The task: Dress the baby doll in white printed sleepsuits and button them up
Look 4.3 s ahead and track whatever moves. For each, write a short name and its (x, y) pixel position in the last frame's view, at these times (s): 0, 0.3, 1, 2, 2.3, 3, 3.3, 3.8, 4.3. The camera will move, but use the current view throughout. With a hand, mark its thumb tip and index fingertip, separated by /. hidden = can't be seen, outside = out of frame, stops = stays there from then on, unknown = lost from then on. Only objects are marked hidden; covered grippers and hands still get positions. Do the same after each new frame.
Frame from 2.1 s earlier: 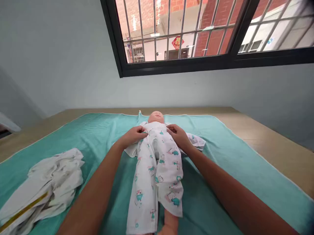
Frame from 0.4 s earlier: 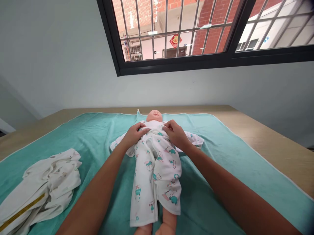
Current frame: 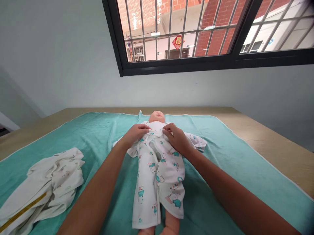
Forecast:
left hand: (150, 132)/(152, 132) (150, 134)/(148, 133) (156, 132)/(151, 137) (141, 141)/(142, 140) (146, 128)/(143, 131) (145, 131)/(142, 133) (139, 142)/(143, 140) (144, 144)/(145, 141) (147, 138)/(146, 140)
right hand: (165, 130)/(166, 133) (158, 136)/(161, 136) (162, 130)/(160, 128) (166, 129)/(168, 131) (167, 129)/(170, 134) (169, 132)/(174, 138) (170, 140)/(170, 142) (168, 142)/(166, 140) unknown

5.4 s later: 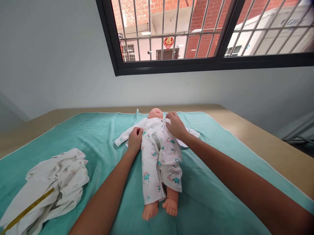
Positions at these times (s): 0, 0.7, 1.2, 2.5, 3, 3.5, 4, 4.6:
white printed baby pants: (160, 155) (168, 155) (175, 164) (177, 172) (196, 198) (190, 185) (205, 169) (182, 151)
left hand: (142, 128)/(142, 131) (175, 219)/(178, 188) (188, 212)/(193, 206) (147, 210)/(151, 197) (140, 211)/(146, 207) (126, 221)/(136, 218) (153, 125)/(153, 125) (147, 121)/(147, 122)
right hand: (167, 123)/(167, 123) (183, 196)/(183, 200) (225, 225)/(225, 229) (191, 162)/(191, 163) (169, 130)/(174, 136) (175, 125)/(176, 130) (166, 127)/(170, 128) (164, 123)/(168, 126)

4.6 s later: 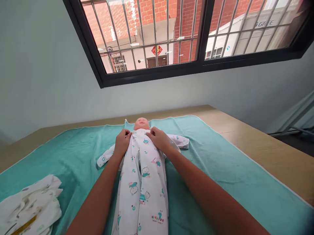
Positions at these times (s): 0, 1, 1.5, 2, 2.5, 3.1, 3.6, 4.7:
white printed baby pants: (143, 178) (142, 200) stops
white printed long-sleeved baby top: (142, 133) (142, 135) (140, 139) (140, 141) (141, 142) (141, 147) (142, 149) (143, 150)
left hand: (131, 133)/(131, 134) (123, 155)/(118, 153) (122, 154)/(117, 155) (113, 149)/(112, 154) (115, 150)/(108, 152) (130, 156)/(132, 155) (130, 145)/(133, 144) (135, 130)/(136, 130)
right hand: (148, 133)/(153, 136) (166, 148)/(169, 146) (139, 147)/(147, 152) (144, 161)/(156, 163) (148, 154)/(152, 157) (143, 149)/(147, 153) (141, 133)/(142, 138) (136, 142)/(137, 144)

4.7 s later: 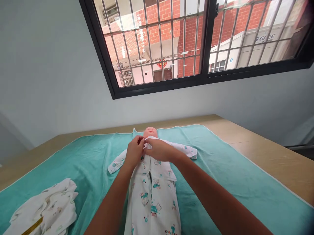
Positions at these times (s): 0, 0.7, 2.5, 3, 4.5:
left hand: (145, 137)/(146, 137) (145, 156)/(145, 156) (149, 148)/(148, 150) (147, 151)/(145, 150) (146, 150)/(149, 148)
right hand: (146, 149)/(147, 150) (146, 162)/(150, 163) (149, 148)/(151, 153) (148, 148)/(152, 152) (149, 155)/(150, 156)

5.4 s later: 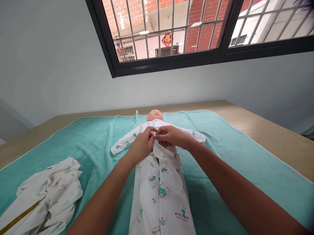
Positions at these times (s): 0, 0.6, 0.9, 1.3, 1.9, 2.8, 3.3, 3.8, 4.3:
left hand: (154, 136)/(159, 133) (155, 139)/(157, 131) (154, 138)/(156, 132) (155, 140)/(157, 133) (155, 141)/(158, 132) (153, 137)/(152, 132) stops

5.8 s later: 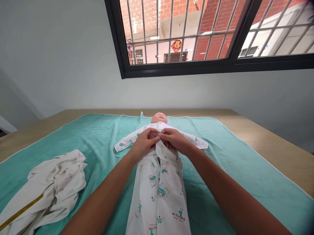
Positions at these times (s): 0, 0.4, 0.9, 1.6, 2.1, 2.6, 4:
left hand: (162, 136)/(161, 134) (160, 135)/(158, 134) (151, 136)/(152, 132) (155, 132)/(156, 129) (160, 129)/(159, 132) (160, 121)/(157, 123) (161, 126)/(158, 125)
right hand: (159, 135)/(162, 139) (159, 136)/(161, 138) (159, 138)/(162, 138) (157, 134)/(161, 136) (163, 127)/(165, 130) (159, 122)/(162, 126) (160, 126)/(161, 129)

